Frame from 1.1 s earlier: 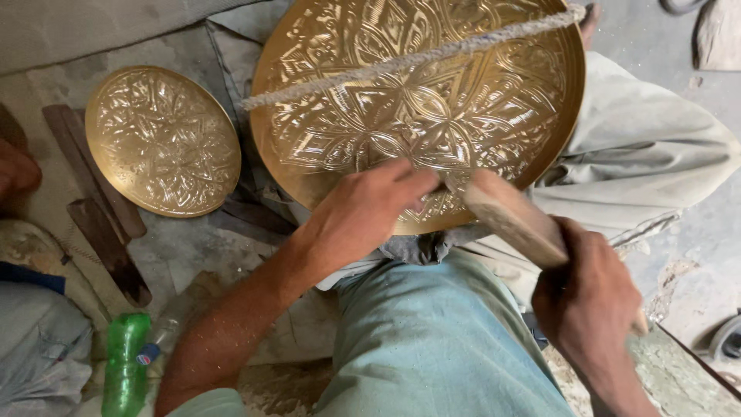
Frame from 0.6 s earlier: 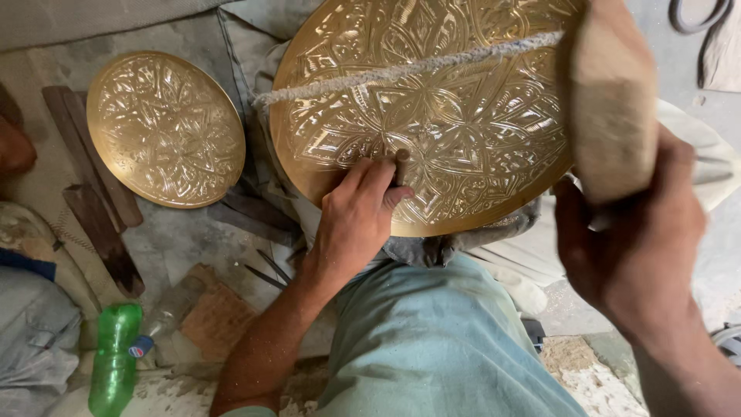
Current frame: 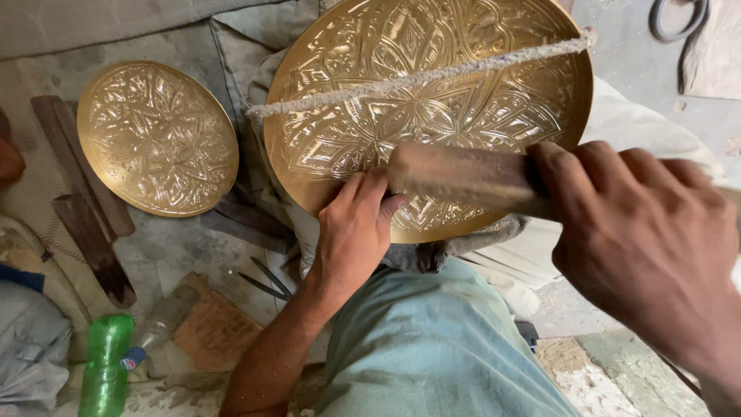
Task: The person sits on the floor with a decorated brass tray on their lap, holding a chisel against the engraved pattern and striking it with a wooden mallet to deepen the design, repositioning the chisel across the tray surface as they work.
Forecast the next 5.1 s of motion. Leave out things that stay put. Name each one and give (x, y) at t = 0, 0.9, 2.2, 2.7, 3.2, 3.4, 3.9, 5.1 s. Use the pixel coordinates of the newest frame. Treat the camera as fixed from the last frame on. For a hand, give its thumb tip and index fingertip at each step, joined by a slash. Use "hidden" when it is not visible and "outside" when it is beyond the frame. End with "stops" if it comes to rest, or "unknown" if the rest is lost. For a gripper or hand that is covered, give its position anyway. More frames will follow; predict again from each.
wooden mallet stick: (544, 188) (554, 185) hidden (510, 312) (505, 288) (570, 264) (685, 165) (602, 156)
small metal chisel: (388, 191) (412, 191) (299, 210) (285, 238) (425, 182) stops
left hand: (406, 196)/(388, 174) (418, 208)/(407, 186) (328, 212)/(316, 209) (322, 235)/(304, 223) (439, 204)/(425, 181) (438, 206)/(422, 184) (438, 203)/(420, 184) (434, 202)/(422, 175)
right hand: (564, 195)/(562, 148) (565, 195)/(562, 164) (447, 206)/(486, 130) (486, 177)/(559, 147) (494, 251)/(525, 219) (560, 276)/(588, 229) (596, 195)/(630, 176) (620, 179)/(615, 125)

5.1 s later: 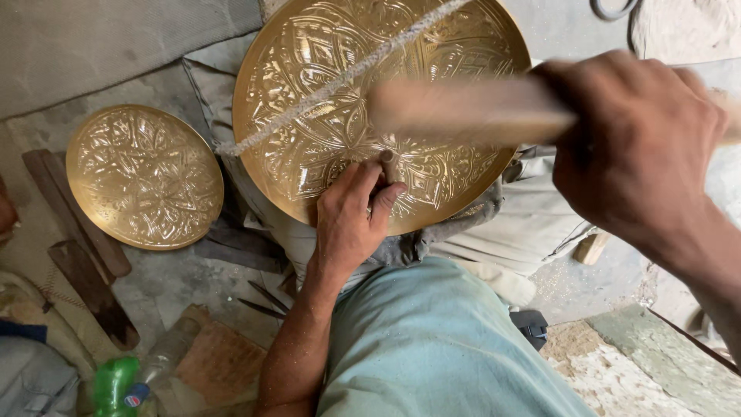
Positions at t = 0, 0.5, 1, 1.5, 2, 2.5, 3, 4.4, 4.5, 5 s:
wooden mallet stick: (544, 111) (547, 145) (525, 123) (530, 142) (533, 138) (543, 133) (531, 120) (536, 168) (544, 161) (559, 130)
left hand: (402, 185)/(387, 161) (403, 191)/(387, 180) (405, 189)/(385, 179) (403, 188)/(387, 167) (402, 187)/(388, 166) (403, 187)/(390, 167) (402, 188)/(385, 170) (402, 192)/(388, 171) (404, 193)/(390, 174) (415, 193)/(398, 185)
right hand: (563, 129)/(545, 78) (586, 141)/(565, 107) (553, 141)/(530, 91) (552, 139)/(537, 101) (561, 154)/(550, 113) (562, 154)/(552, 110) (550, 136)/(545, 95) (566, 165)/(549, 138) (579, 159)/(562, 126) (592, 147)/(579, 109)

